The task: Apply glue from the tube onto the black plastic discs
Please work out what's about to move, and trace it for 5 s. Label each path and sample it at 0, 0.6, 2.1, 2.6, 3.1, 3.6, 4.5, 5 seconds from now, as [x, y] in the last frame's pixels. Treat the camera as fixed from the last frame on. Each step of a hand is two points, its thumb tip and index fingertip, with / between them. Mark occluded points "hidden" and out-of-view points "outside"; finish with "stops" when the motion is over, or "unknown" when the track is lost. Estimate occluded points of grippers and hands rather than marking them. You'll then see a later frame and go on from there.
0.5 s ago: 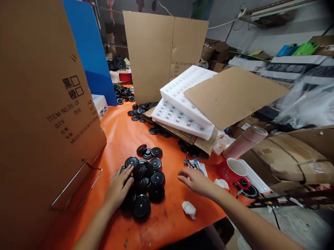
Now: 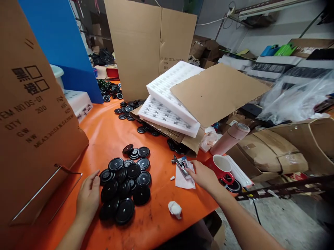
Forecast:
glue tube with metal clips: [183, 167] [187, 164] [193, 172] [195, 173] [194, 173] [193, 173] [179, 178] [177, 181]
white tissue sheet: [184, 180] [184, 180] [172, 178] [167, 180] [165, 180] [167, 183] [163, 192] [161, 196]
left hand: [98, 178]/[100, 172] [97, 177]/[98, 172] [165, 195]/[172, 184] [158, 199]/[168, 186] [159, 188]/[160, 186] [162, 200]/[168, 194] [158, 186]/[162, 183] [161, 190]/[160, 196]
right hand: [187, 168]/[190, 164] [181, 164]/[183, 166] [190, 170]/[190, 174] [191, 169]/[191, 172] [190, 170]/[190, 172] [190, 170]/[189, 172] [179, 174]/[174, 176] [175, 179]/[172, 180]

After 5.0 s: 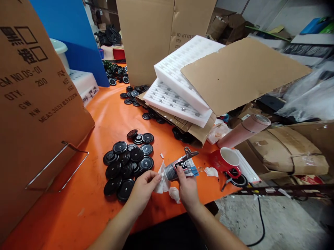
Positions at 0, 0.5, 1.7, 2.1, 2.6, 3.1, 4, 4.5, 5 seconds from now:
glue tube with metal clips: [180, 169] [178, 180] [193, 166] [167, 166] [152, 171] [151, 172] [151, 171] [150, 170] [148, 170]
white tissue sheet: [162, 181] [162, 189] [183, 164] stops
black plastic disc: [113, 186] [113, 186] [113, 186] [113, 188] [124, 190] [133, 187] [133, 185] [132, 183] [129, 183]
left hand: [162, 175]/[161, 180] [160, 175]/[157, 186] [176, 186]/[181, 178] [114, 185]/[109, 178] [113, 177]/[130, 173] [122, 177]/[137, 171] [123, 180]/[133, 173] [123, 178]/[132, 172] [119, 180]/[130, 172]
right hand: [178, 167]/[175, 167] [172, 180]/[172, 173] [200, 160]/[188, 161] [171, 159]/[164, 161] [154, 163]/[148, 164] [149, 165]/[145, 163] [147, 167]/[146, 166] [145, 169]/[146, 164] [141, 169]/[142, 165]

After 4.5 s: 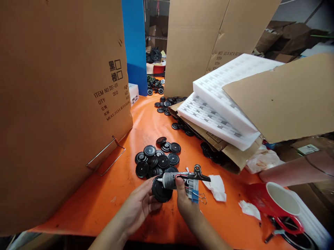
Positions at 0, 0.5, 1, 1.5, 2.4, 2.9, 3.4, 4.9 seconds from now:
glue tube with metal clips: [179, 182] [177, 181] [176, 180] [175, 180] [176, 181] hidden hidden [172, 179]
black plastic disc: [162, 189] [161, 188] [160, 186] [159, 187] [160, 186] [124, 167] [120, 168] [120, 168]
black plastic disc: [142, 169] [142, 169] [142, 169] [142, 169] [142, 169] [142, 169] [142, 169] [153, 187]
left hand: [155, 181]/[162, 178] [153, 182]/[160, 177] [152, 183]/[157, 177] [149, 179]/[156, 177] [149, 183]/[155, 175] [117, 168]/[123, 163] [129, 174]/[133, 169] [145, 173]/[156, 181]

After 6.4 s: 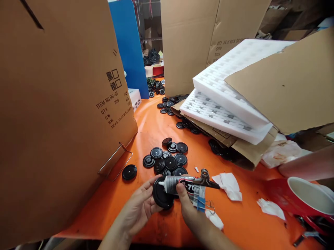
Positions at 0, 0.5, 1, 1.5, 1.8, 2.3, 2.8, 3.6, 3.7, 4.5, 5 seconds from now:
glue tube with metal clips: [182, 186] [183, 188] [183, 187] [185, 182] [195, 175] [195, 172] [182, 175] [182, 180] stops
black plastic disc: [163, 192] [164, 189] [163, 189] [163, 182] [142, 147] [139, 147] stops
black plastic disc: [149, 161] [149, 161] [149, 161] [149, 161] [149, 161] [150, 162] [161, 184] [163, 185] stops
left hand: [155, 187]/[159, 179] [155, 187]/[159, 179] [155, 186]/[160, 178] [155, 176]/[158, 169] [140, 143]/[142, 143] [154, 168]/[154, 160] [153, 174]/[161, 177] [155, 179]/[162, 176] [155, 179]/[161, 176] [157, 183]/[161, 175] [155, 182]/[159, 177]
right hand: [177, 184]/[177, 179] [178, 185]/[176, 185] [178, 184]/[175, 185] [180, 179]/[178, 175] [193, 170]/[192, 164] [193, 166]/[188, 163] [179, 170]/[174, 167] [176, 176]/[173, 170] [176, 176]/[172, 172] stops

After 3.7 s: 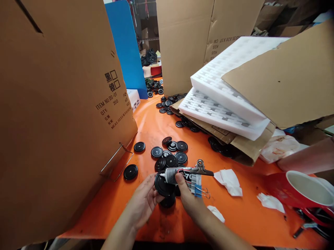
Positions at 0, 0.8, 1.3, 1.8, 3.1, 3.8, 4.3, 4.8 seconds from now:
black plastic disc: [164, 183] [165, 183] [164, 184] [162, 180] [143, 158] stops
black plastic disc: [160, 165] [160, 165] [160, 165] [160, 165] [164, 180] [167, 182] stops
right hand: [176, 173]/[173, 169] [176, 174]/[172, 170] [177, 175]/[172, 171] [180, 171]/[174, 168] [180, 167]/[176, 164] [179, 171]/[176, 168] [177, 174]/[176, 169] [180, 172]/[175, 170]

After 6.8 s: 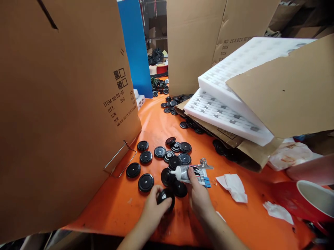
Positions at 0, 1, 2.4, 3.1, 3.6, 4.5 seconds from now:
glue tube with metal clips: [190, 174] [184, 181] [185, 179] [187, 178] [188, 172] [190, 176]
black plastic disc: [165, 200] [167, 188] [169, 186] [165, 185] [132, 187] [125, 193]
left hand: [171, 196]/[166, 193] [159, 178]/[166, 176] [162, 184]/[165, 178] [162, 188]/[160, 175] [128, 187]/[130, 180] [159, 174]/[167, 173]
right hand: [189, 168]/[182, 166] [178, 176]/[174, 172] [181, 174]/[176, 172] [181, 175]/[180, 171] [185, 168]/[181, 167] [188, 169]/[182, 168]

